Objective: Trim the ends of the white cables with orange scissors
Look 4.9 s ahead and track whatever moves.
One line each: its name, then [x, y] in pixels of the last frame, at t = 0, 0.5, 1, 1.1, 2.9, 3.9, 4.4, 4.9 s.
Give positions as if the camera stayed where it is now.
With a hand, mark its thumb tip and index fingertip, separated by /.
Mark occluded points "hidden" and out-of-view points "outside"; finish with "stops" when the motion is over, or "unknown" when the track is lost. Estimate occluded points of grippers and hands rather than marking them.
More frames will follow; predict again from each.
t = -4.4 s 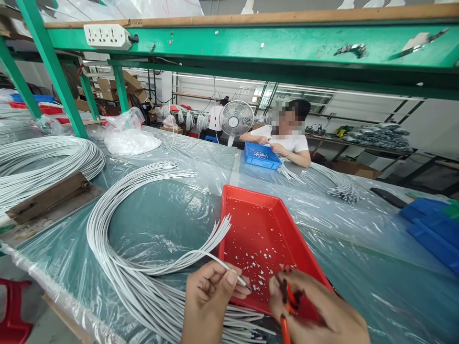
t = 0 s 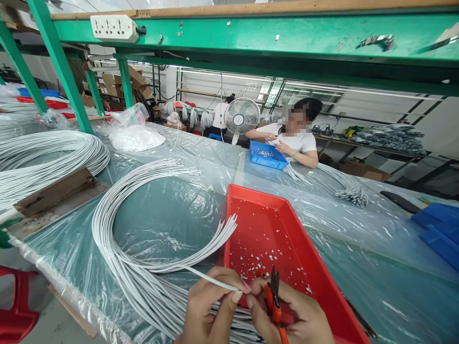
orange-handled scissors: [275, 304] [268, 315] [291, 300] [290, 286] hidden [275, 283] [286, 290] [285, 278]
white cable: [212, 280] [211, 289] [222, 261] [222, 261] [222, 264] [228, 266] [230, 264] hidden
left hand: [240, 291]/[257, 296] [236, 297]/[253, 290] [241, 274]/[249, 279] [242, 274]/[253, 280] [244, 277]/[250, 283] [248, 283]/[262, 293] [247, 276]/[257, 290] unknown
right hand: [251, 296]/[251, 299] [254, 295]/[255, 303] [277, 284]/[275, 283] [278, 276]/[272, 268] unknown

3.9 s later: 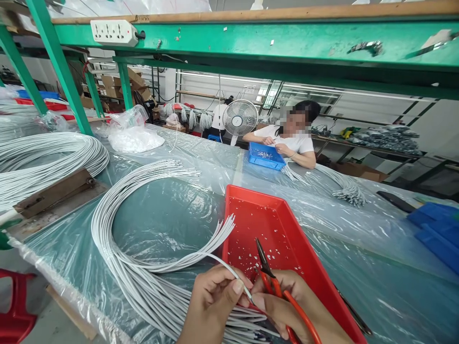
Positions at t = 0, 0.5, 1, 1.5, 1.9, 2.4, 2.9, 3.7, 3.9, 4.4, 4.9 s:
orange-handled scissors: [271, 280] [282, 287] [281, 276] [271, 251] [270, 256] [270, 282] stops
white cable: hidden hidden hidden hidden [229, 219] [245, 253] [246, 264] stops
right hand: [250, 300]/[257, 311] [258, 295]/[266, 306] [264, 276]/[269, 285] [259, 247]/[263, 255] [256, 250]/[272, 263] [253, 270]/[273, 278] [252, 278]/[283, 293] [256, 278]/[282, 297] [252, 282]/[281, 301] [262, 277]/[282, 297] [258, 280]/[284, 303]

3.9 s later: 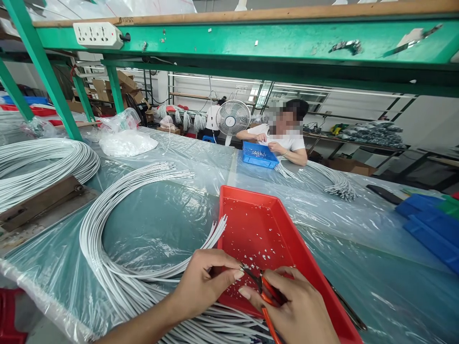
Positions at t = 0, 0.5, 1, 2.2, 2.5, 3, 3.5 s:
orange-handled scissors: [263, 289] [264, 286] [263, 289] [267, 280] [268, 280] [270, 271] [264, 250]
left hand: [243, 271]/[246, 278] [239, 267]/[245, 290] [240, 272]/[244, 275] [233, 268]/[238, 271] [232, 268]/[237, 272] [239, 271]/[247, 273] [239, 271]/[245, 273]
right hand: [246, 287]/[275, 305] [254, 282]/[276, 301] [251, 285]/[278, 307] [238, 280]/[240, 264] [241, 276]/[242, 272] [245, 266]/[246, 272] [265, 254]/[263, 256]

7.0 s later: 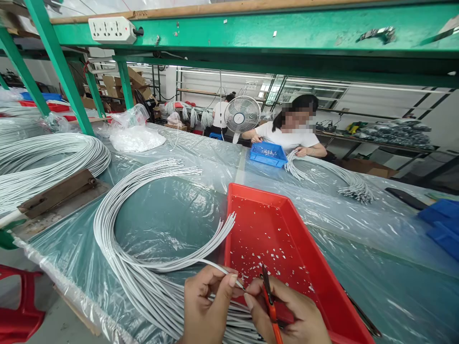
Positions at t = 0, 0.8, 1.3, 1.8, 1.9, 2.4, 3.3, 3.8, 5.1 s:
orange-handled scissors: [270, 302] [260, 304] [261, 311] [272, 320] [284, 278] [289, 286] [269, 262] [244, 227] [276, 286]
white cable: [219, 268] [216, 272] [220, 267] [223, 261] [223, 263] [225, 280] hidden hidden hidden
left hand: [236, 274]/[239, 281] [235, 279]/[240, 288] [239, 271]/[236, 292] [240, 258]/[233, 283] [240, 258]/[233, 287] [246, 278]/[252, 287] unknown
right hand: [248, 294]/[251, 302] [249, 290]/[248, 297] [261, 306]/[250, 299] [279, 296]/[269, 294] [285, 275]/[283, 274] [266, 283]/[265, 288] [254, 259]/[267, 274] [235, 220]/[240, 232] [260, 284]/[292, 305]

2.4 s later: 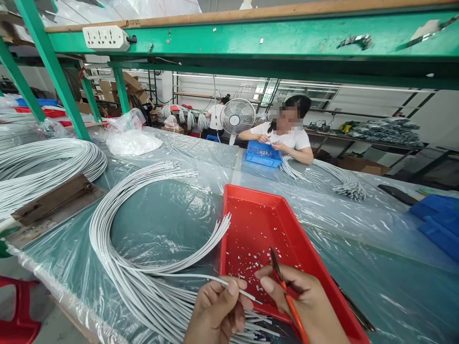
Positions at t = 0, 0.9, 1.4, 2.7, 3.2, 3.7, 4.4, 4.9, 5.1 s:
orange-handled scissors: [282, 285] [263, 262] [239, 228] [270, 285] [266, 285] [267, 288] [265, 287] [265, 284] [272, 296]
right hand: [259, 282]/[259, 287] [248, 259]/[262, 273] [230, 221]/[236, 233] [255, 283]/[285, 303] [252, 281]/[282, 301] [251, 285]/[283, 307] [247, 283]/[282, 308] [251, 281]/[280, 301] [246, 286]/[268, 301]

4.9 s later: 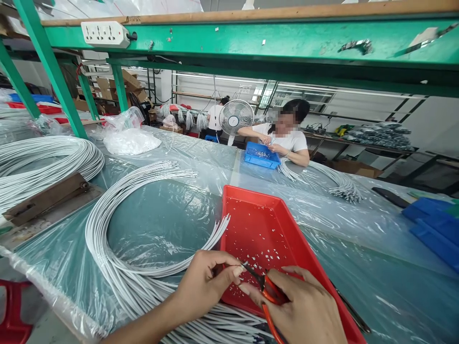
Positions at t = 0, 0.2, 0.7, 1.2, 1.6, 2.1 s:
orange-handled scissors: [265, 287] [272, 299] [271, 278] stops
left hand: [243, 266]/[248, 284] [242, 263]/[244, 274] [245, 268]/[253, 284] [247, 273]/[253, 285] [246, 272]/[250, 283] [245, 273]/[257, 291]
right hand: [251, 283]/[280, 304] [246, 289]/[268, 304] [242, 275]/[239, 263] [245, 274]/[247, 278] [244, 275]/[246, 275] [246, 273]/[249, 282]

